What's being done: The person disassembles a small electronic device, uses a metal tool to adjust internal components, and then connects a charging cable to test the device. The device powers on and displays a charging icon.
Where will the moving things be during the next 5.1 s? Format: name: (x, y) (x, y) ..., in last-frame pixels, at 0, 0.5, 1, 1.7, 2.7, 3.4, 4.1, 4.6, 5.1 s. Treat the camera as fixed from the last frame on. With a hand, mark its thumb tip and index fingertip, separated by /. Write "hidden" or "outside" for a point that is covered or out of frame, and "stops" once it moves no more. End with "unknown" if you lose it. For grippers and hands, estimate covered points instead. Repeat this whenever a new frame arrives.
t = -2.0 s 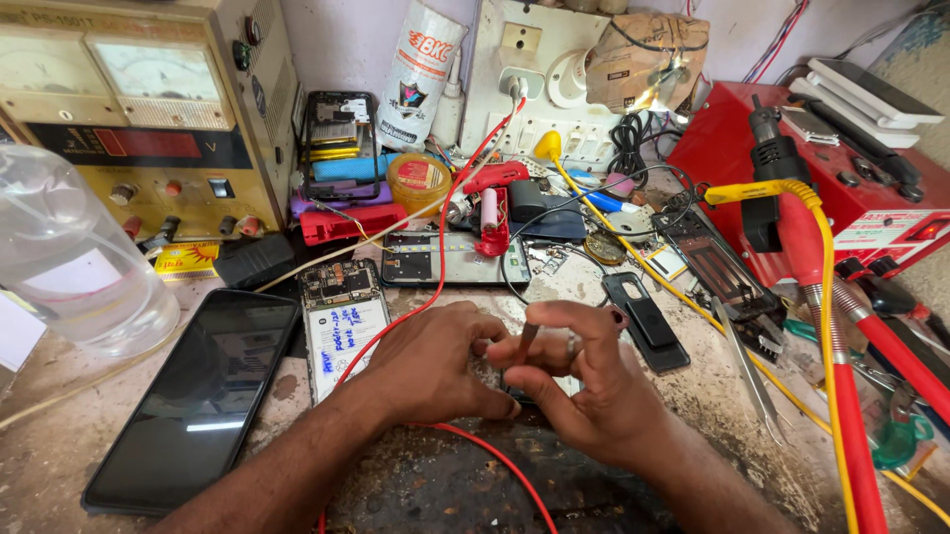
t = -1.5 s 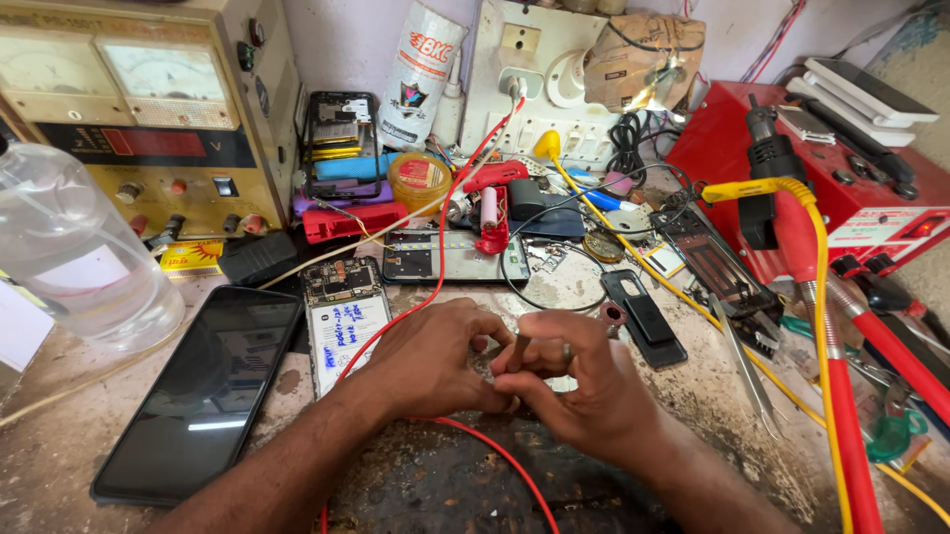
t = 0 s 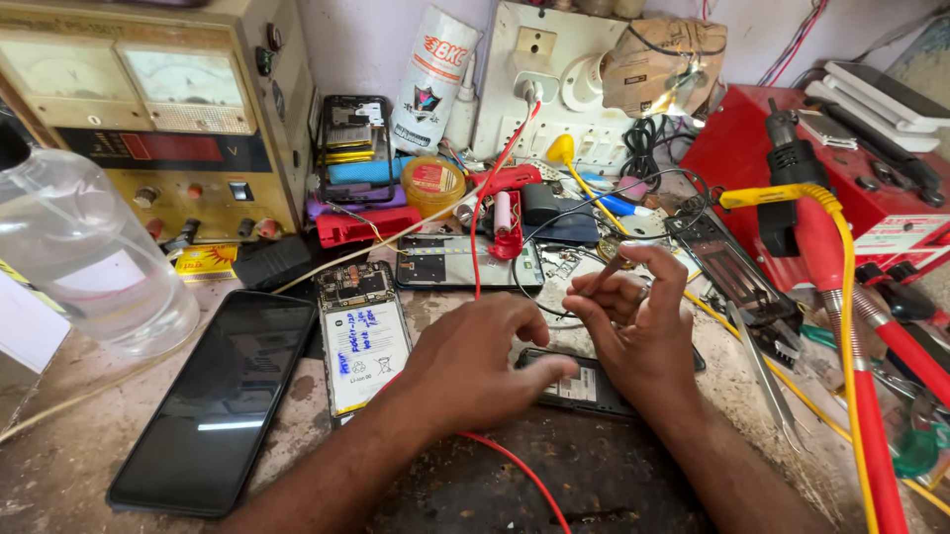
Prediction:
black keypad phone: (579, 384) (570, 387) (553, 383) (545, 372) (541, 376) stops
small copper-colored screwdriver: (601, 279) (598, 280) (590, 284) (614, 282) (608, 301) (623, 315) (613, 370) (598, 350) (604, 352)
left hand: (566, 375)/(531, 349) (566, 431)/(547, 354) (544, 429)/(530, 357) (531, 410)/(523, 336) (518, 422)/(517, 332) (519, 424)/(517, 337) (520, 421)/(515, 340) (522, 422)/(517, 342) (527, 418)/(517, 344)
right hand: (572, 300)/(627, 252) (574, 301)/(620, 255) (568, 304)/(613, 259) (589, 306)/(654, 235) (584, 334)/(633, 250) (600, 346)/(650, 269) (622, 375)/(654, 336) (585, 382)/(615, 324) (591, 380)/(625, 326)

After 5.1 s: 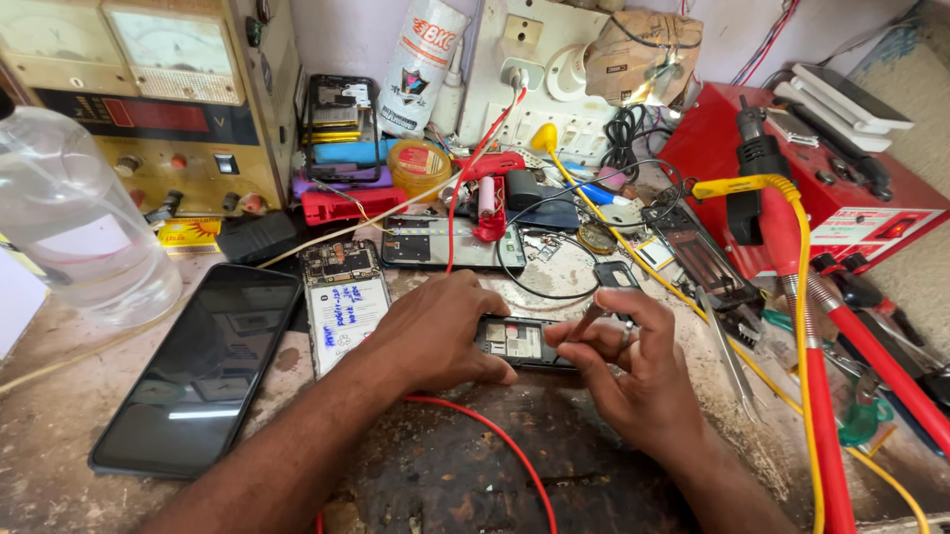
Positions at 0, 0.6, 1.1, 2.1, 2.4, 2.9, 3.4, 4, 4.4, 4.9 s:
black keypad phone: (522, 341) (527, 344) (525, 343) (525, 342) (525, 344) (531, 345) (546, 294) (516, 300) stops
small copper-colored screwdriver: (583, 322) (600, 315) (590, 320) (592, 316) (585, 319) (581, 324) (684, 284) (680, 297) (677, 306) (673, 318)
flat black phone battery: hidden hidden hidden hidden hidden hidden (642, 308) (648, 303) (545, 298) (518, 315)
left hand: (509, 384)/(501, 316) (509, 385)/(500, 317) (509, 386)/(501, 316) (508, 387)/(499, 319) (509, 387)/(499, 319) (538, 388)/(516, 326) (561, 341)/(532, 280) (510, 304)/(525, 271) (511, 285)/(523, 251) (506, 275)/(529, 255)
right hand: (570, 349)/(603, 296) (570, 345)/(629, 286) (573, 351)/(612, 293) (569, 351)/(620, 289) (568, 353)/(608, 290) (558, 359)/(600, 294) (675, 306)/(678, 295) (645, 328)/(633, 285) (561, 308)/(559, 269) (526, 324)/(524, 279)

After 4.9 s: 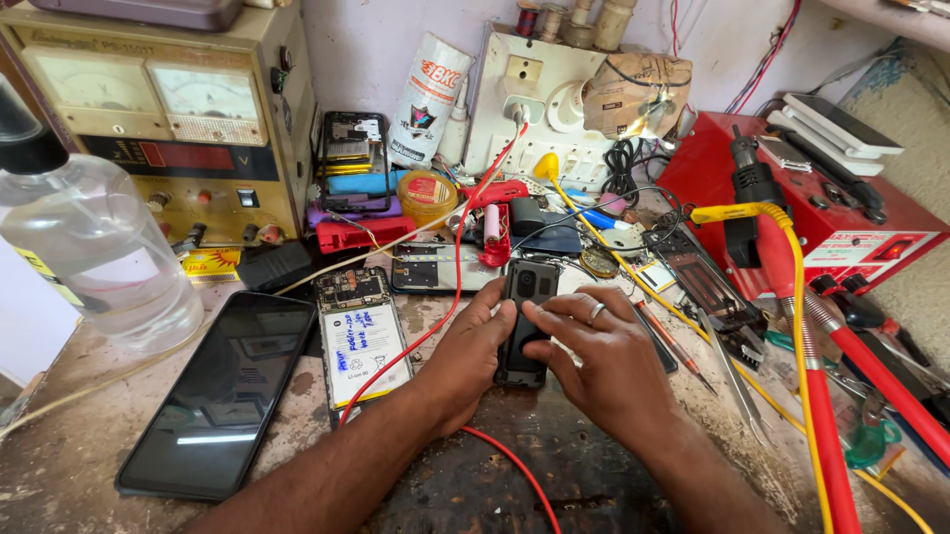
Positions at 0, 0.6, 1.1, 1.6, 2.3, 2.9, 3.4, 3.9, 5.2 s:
black keypad phone: (525, 322) (510, 319) (508, 310) (409, 232) (448, 262) (459, 263) (463, 252) (471, 258) (513, 337)
flat black phone battery: (522, 341) (513, 340) (516, 332) (420, 251) hidden hidden hidden hidden hidden
red charging cable: (404, 355) (404, 355) (404, 355) (427, 349) (595, 440) (601, 456) (602, 452) (595, 451) (508, 448)
left hand: (511, 302)/(534, 283) (500, 285)/(517, 286) (520, 295)/(511, 279) (394, 208)/(404, 193) (410, 228)/(439, 235) (435, 231)/(435, 220) (479, 250)/(416, 197) (484, 257)/(426, 205) (514, 331)/(499, 264)
right hand: (531, 349)/(528, 306) (506, 394)/(539, 281) (512, 384)/(551, 275) (413, 465)/(427, 419) (522, 316)/(515, 291) (517, 317)/(516, 297) (524, 321)/(520, 303) (525, 324)/(521, 310) (559, 304)/(565, 332)

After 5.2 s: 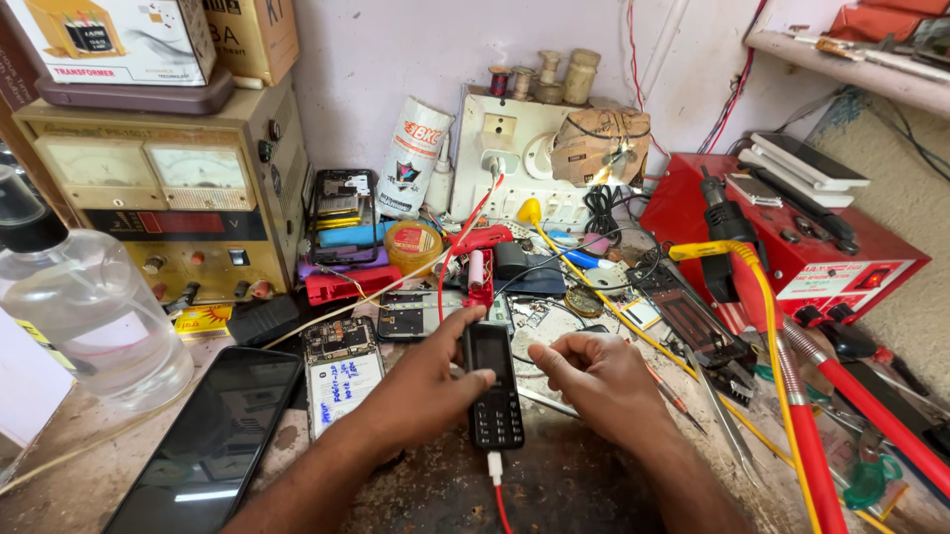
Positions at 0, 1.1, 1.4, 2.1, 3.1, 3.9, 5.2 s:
black keypad phone: (493, 386) (480, 386) (481, 391) (473, 403) (469, 398) (477, 400) (470, 395)
black charger with cord: (509, 260) (509, 260) (509, 260) (509, 260) (509, 260) (509, 260) (677, 18)
left hand: (492, 380)/(478, 314) (479, 384)/(458, 337) (484, 359)/(472, 333) (474, 336)/(472, 338) (473, 331)/(457, 341) (474, 340)/(463, 344) (451, 289)/(474, 271)
right hand: (536, 350)/(546, 377) (549, 336)/(556, 339) (548, 340)/(553, 344) (519, 255)/(527, 252) (508, 218)/(521, 218) (553, 274)/(548, 253) (688, 89)/(695, 77)

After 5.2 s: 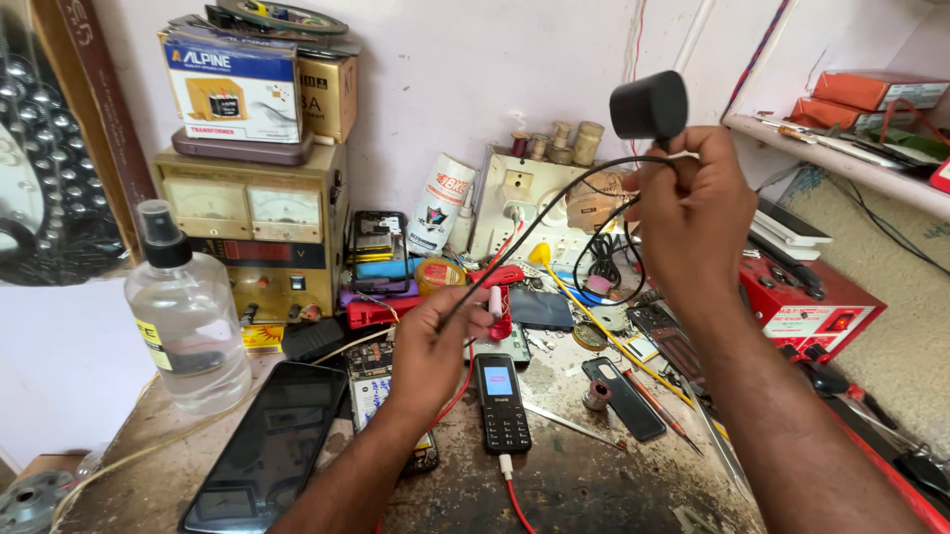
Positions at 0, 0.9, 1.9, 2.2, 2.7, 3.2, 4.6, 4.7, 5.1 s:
red charging cable: (457, 393) (457, 393) (457, 393) (457, 393) (442, 391) (420, 316) stops
white charger adapter: (518, 212) (518, 212) (518, 212) (503, 207) (471, 205) hidden hidden hidden hidden
black charger with cord: (649, 107) (521, 244) (512, 235) (508, 234) (485, 244) (473, 220) (497, 192) (497, 193) (506, 193)
left hand: (470, 305)/(488, 291) (451, 298)/(473, 268) (202, 245)/(312, 228) (216, 243)/(351, 227) (362, 240)/(435, 305) (389, 234)/(414, 223) (456, 288)/(467, 251) (453, 287)/(461, 251) (515, 334)/(524, 313)
right hand: (657, 157)/(662, 149) (509, 274)/(548, 205) (534, 181)/(510, 221) (518, 183)/(506, 225) (484, 195)/(476, 232) (480, 218)/(486, 205) (500, 218)/(500, 232) (509, 236)/(502, 249) (621, 256)/(575, 263)

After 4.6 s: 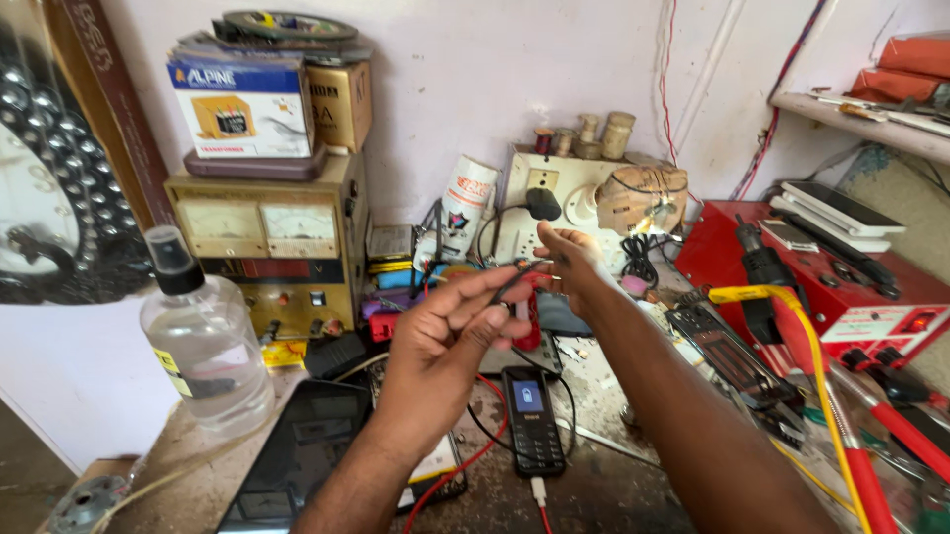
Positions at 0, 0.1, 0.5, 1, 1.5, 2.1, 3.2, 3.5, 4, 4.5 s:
black keypad phone: (531, 420) (531, 420) (531, 420) (539, 419) (540, 411) (546, 395) (530, 351) (531, 349) (533, 353) (530, 358)
left hand: (502, 311)/(513, 270) (498, 310)/(506, 269) (567, 360)/(576, 336) (521, 393)/(498, 383) (548, 402)/(529, 395) (528, 376)/(514, 371) (538, 354)/(534, 345) (539, 354)/(537, 341) (523, 347)/(536, 344) (522, 346)/(534, 347)
right hand: (543, 225)/(542, 239) (555, 246)/(546, 259) (690, 275)/(634, 281) (569, 406)/(577, 434) (582, 405)/(562, 405) (564, 412)/(551, 407) (561, 424)/(575, 398) (563, 425)/(575, 406) (562, 431)/(578, 425) (561, 434)/(576, 435)

